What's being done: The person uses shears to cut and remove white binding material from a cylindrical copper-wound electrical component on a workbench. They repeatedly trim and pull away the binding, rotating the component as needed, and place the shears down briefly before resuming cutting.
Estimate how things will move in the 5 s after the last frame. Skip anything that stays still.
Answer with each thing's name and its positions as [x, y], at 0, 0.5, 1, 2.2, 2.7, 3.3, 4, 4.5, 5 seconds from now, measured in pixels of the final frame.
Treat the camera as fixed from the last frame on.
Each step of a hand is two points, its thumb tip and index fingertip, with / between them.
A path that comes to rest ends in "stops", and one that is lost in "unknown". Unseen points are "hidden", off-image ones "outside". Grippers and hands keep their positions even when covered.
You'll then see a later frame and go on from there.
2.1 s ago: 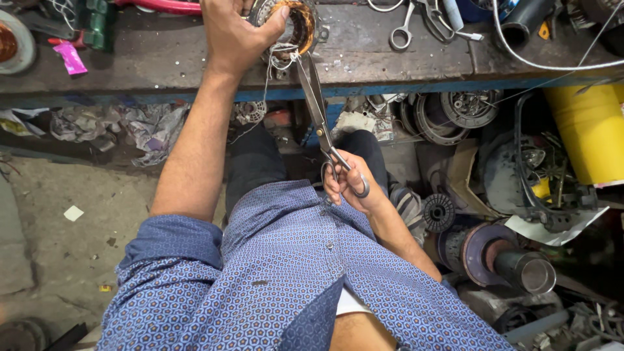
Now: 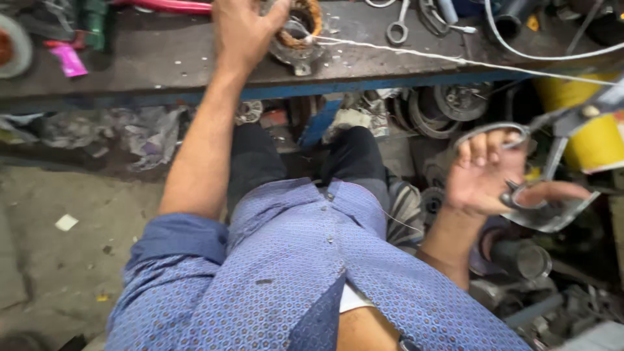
large metal shears: [575, 122] [584, 165] [592, 202] [371, 138] [365, 148] [343, 151] [328, 141] [321, 135] [309, 137]
copper-wound motor stator: [294, 27] [284, 26] [271, 25] [271, 25] [271, 25] [274, 23] [277, 33] stops
white binding string: [453, 59] [259, 59] [259, 59] [289, 108] [179, 42] [167, 35] stops
right hand: [557, 192]/[503, 150] outside [598, 245]/[559, 193] [358, 182]/[364, 162] [352, 182]/[365, 174] [335, 186]/[349, 177] [346, 184]/[329, 176] [341, 177]/[327, 171] [333, 181]/[318, 174]

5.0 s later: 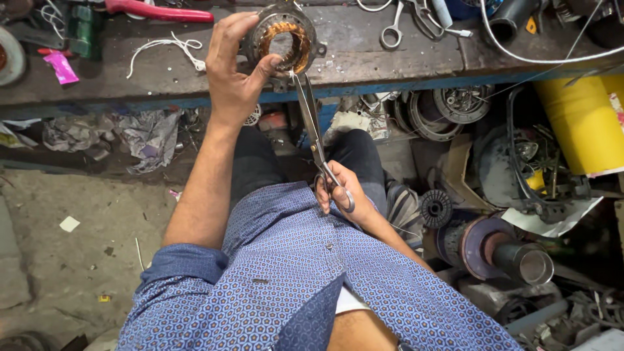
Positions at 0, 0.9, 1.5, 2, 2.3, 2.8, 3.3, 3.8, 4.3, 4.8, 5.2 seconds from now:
large metal shears: [315, 146] [316, 141] [321, 136] [317, 133] [316, 136] [319, 138] [317, 132] [326, 122] [312, 123] [320, 122] [329, 134]
left hand: [284, 58]/[256, 18] [284, 55]/[262, 25] [282, 54]/[260, 27] [282, 53]/[260, 26] [281, 55]/[258, 27] [282, 55]/[259, 28] [280, 47]/[257, 25] [279, 47]/[258, 26] [272, 41]/[254, 23] [274, 45]/[254, 22] [276, 61]/[257, 33]
right hand: [340, 192]/[324, 183] [320, 190]/[322, 174] [303, 176]/[327, 156] [328, 184]/[321, 167] [334, 185]/[323, 172] [336, 184]/[325, 172] [308, 180]/[322, 160] [307, 161]/[340, 144] [316, 175]/[315, 149] [332, 164]/[323, 160] [374, 168]/[336, 171]

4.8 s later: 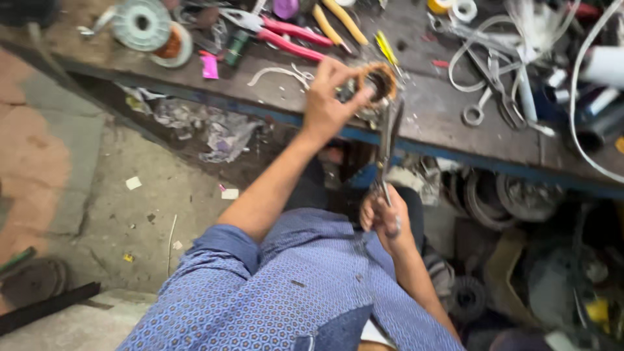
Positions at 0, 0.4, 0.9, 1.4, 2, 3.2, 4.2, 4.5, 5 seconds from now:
large metal shears: [383, 164] [388, 176] [385, 172] [381, 174] [378, 173] [379, 170] [384, 176] [388, 165] [382, 159]
copper-wound motor stator: [374, 86] [373, 95] [378, 101] [379, 96] [369, 98] [374, 93] [379, 96] [379, 100] [370, 97]
left hand: [369, 92]/[359, 72] [366, 104]/[359, 80] [371, 100]/[363, 82] [371, 101]/[365, 79] [363, 100]/[358, 79] [369, 99]/[368, 70] [371, 111]/[372, 78] [370, 110]/[372, 80] [363, 109]/[356, 52]
right hand: [384, 203]/[374, 198] [422, 218]/[384, 211] [378, 218]/[376, 198] [394, 221]/[366, 190] [390, 216]/[368, 202] [381, 211]/[377, 204] [394, 220]/[386, 207] [382, 216]/[386, 203] [381, 209]/[376, 193]

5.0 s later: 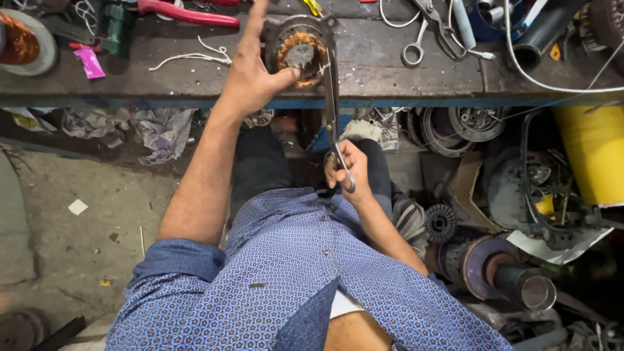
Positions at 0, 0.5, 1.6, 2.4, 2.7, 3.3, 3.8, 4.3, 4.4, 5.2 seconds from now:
large metal shears: [331, 122] [339, 133] [342, 146] [346, 145] [342, 140] [339, 114] [353, 143] [354, 122] [352, 116] [358, 107]
copper-wound motor stator: [300, 54] [302, 60] [298, 63] [297, 61] [294, 61] [300, 75] [301, 70] stops
left hand: [296, 69]/outside [305, 77]/[279, 19] [304, 77]/[278, 22] [301, 76]/[275, 24] [292, 69]/[271, 16] [296, 72]/[288, 31] [300, 64]/[282, 25] [293, 58]/[282, 28] [286, 53]/[282, 28] [278, 41]/[280, 24]
right hand: [342, 177]/[335, 159] [347, 188]/[346, 162] [366, 194]/[352, 178] [371, 191]/[357, 177] [352, 190]/[347, 170] [346, 172]/[336, 144] [350, 199]/[357, 169] [331, 166]/[370, 142] [329, 162]/[368, 139] [339, 142]/[379, 136]

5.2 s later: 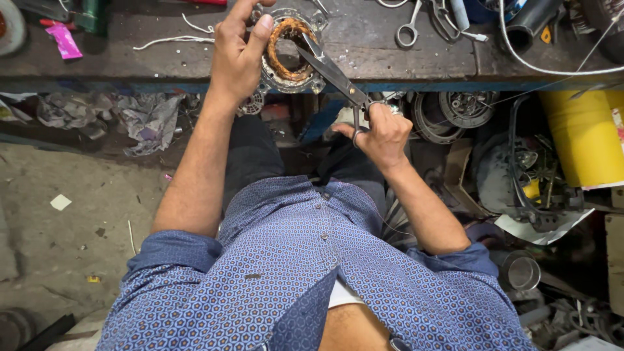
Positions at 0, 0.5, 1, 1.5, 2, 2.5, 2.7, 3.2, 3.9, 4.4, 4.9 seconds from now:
large metal shears: [351, 92] [339, 100] [346, 96] [348, 92] [351, 90] [351, 87] [348, 96] [367, 97] [360, 84] [363, 84] [360, 101]
right hand: [332, 128]/[372, 121] [322, 139]/[352, 136] [323, 142]/[358, 122] [325, 140]/[368, 124] [333, 133]/[375, 123] [338, 130]/[374, 126] [333, 138]/[357, 134] [336, 143]/[375, 119] [344, 133]/[388, 109] [352, 132]/[393, 116] [348, 146]/[386, 138]

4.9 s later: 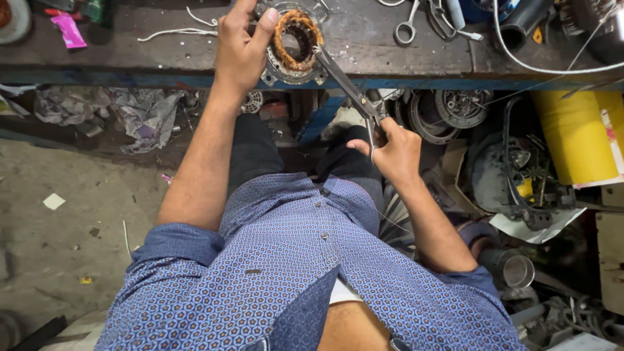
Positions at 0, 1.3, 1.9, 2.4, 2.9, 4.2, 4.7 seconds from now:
large metal shears: [360, 101] [361, 108] [343, 106] [356, 108] [361, 87] [379, 142] [358, 163]
white binding string: [182, 31] [182, 31] [182, 31] [182, 31] [182, 31] [285, 36] [286, 34]
left hand: [273, 12]/[272, 4] [275, 12]/[271, 10] outside [302, 39]/[304, 27] [302, 20]/[299, 16] [289, 157]/[309, 129] [316, 256]/[347, 237]
right hand: [348, 145]/[384, 138] [354, 145]/[382, 142] [335, 144]/[355, 149] [344, 145]/[373, 143] [350, 135]/[386, 123] [353, 170]/[374, 170] [348, 193]/[367, 188]

